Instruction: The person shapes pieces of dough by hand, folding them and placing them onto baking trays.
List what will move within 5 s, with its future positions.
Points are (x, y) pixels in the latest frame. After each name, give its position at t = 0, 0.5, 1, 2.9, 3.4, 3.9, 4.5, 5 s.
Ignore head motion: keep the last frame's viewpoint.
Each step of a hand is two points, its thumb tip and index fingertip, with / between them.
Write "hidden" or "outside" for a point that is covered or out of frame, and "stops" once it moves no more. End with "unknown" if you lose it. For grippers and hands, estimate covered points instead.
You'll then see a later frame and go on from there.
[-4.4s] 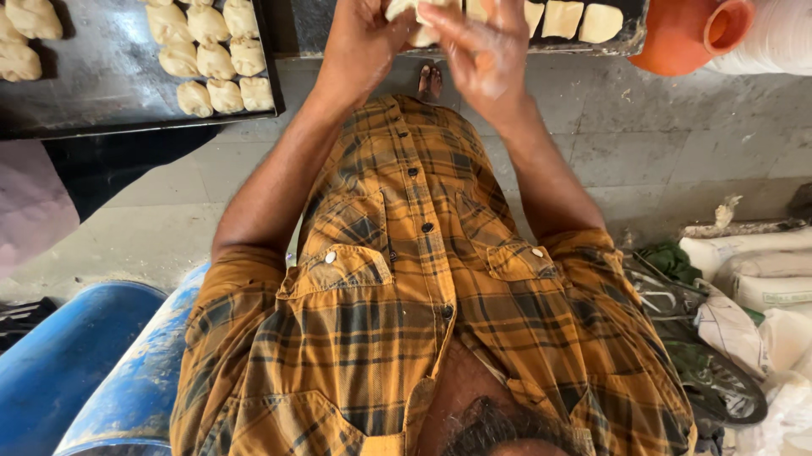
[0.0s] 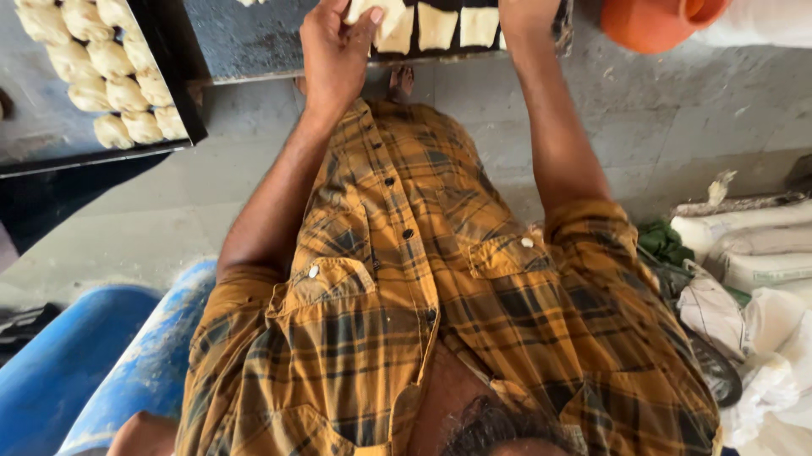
pale dough piece: (378, 13) (400, 17) (385, 21) hidden hidden hidden hidden hidden
left hand: (379, 7)/outside (378, 12)/(398, 2) (399, 23)/(402, 4) outside (209, 6)/outside outside (361, 24)/outside (342, 11)/(349, 4)

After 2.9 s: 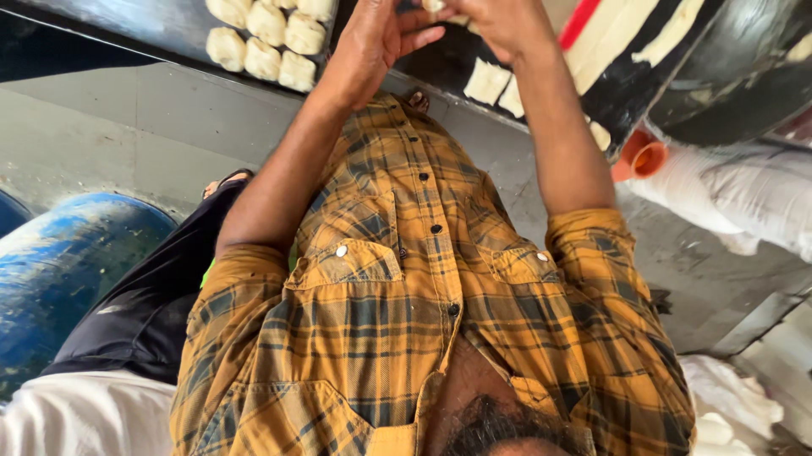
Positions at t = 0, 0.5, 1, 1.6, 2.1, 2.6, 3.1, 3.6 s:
pale dough piece: hidden hidden hidden (470, 57) (460, 53) (478, 57) (499, 60) (495, 55)
left hand: outside outside (403, 4)/(425, 4) (466, 61)/(478, 43) (452, 44)/(459, 41) (442, 36)/(435, 37) (496, 66)/(506, 47) (476, 43)/(493, 44)

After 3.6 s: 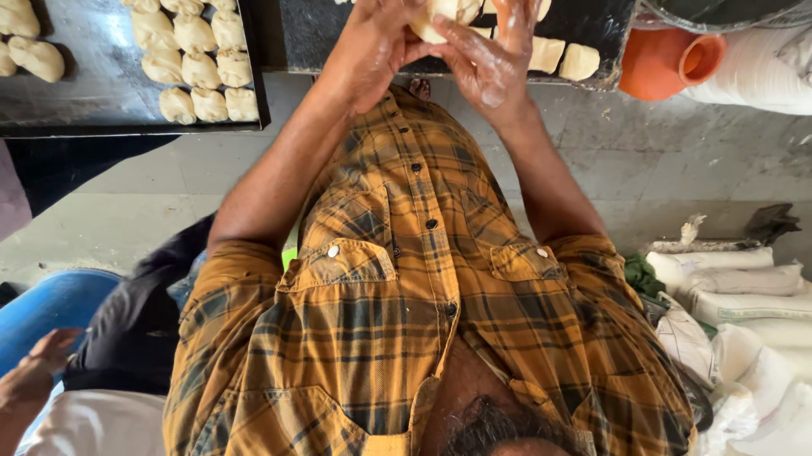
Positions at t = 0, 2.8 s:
left hand: (418, 9)/(437, 5) outside
right hand: (430, 49)/(437, 22) outside

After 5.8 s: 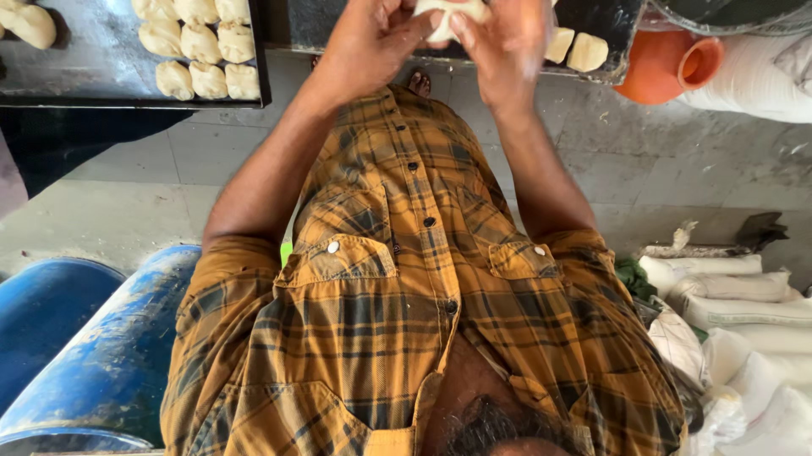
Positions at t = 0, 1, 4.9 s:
pale dough piece: (449, 18) (419, 14) hidden
left hand: (438, 15)/(450, 1) (398, 1)/outside (454, 26)/(453, 14)
right hand: (450, 25)/outside (428, 45)/(412, 9) (575, 26)/(574, 22)

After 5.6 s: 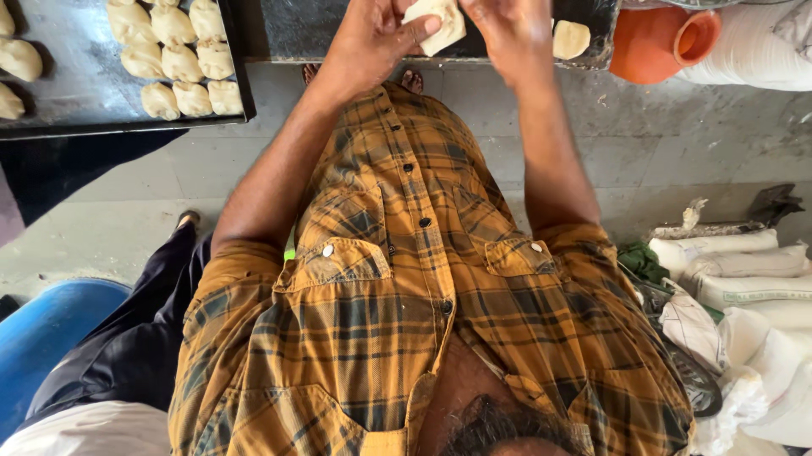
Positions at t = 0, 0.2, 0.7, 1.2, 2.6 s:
left hand: (434, 18)/(431, 4) (431, 18)/(430, 6) (426, 26)/(442, 9) (417, 36)/(415, 10) outside

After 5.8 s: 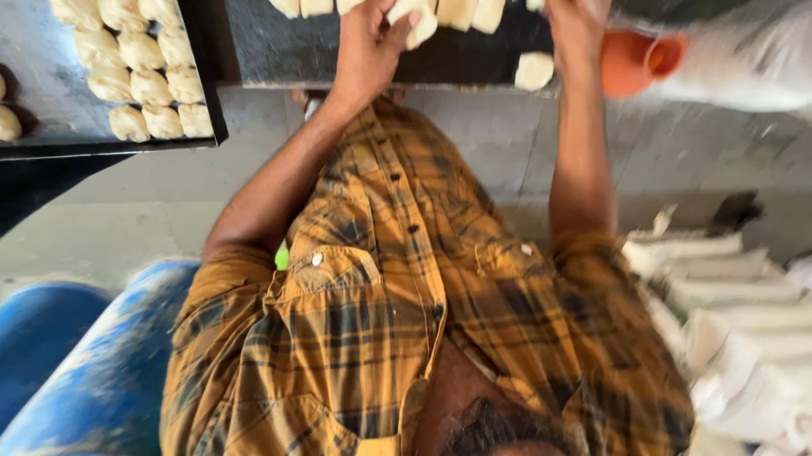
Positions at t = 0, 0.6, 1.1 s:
pale dough piece: (412, 20) (432, 38) (418, 53)
left hand: (416, 16)/(416, 3) (413, 25)/(428, 25) (420, 46)/(420, 39)

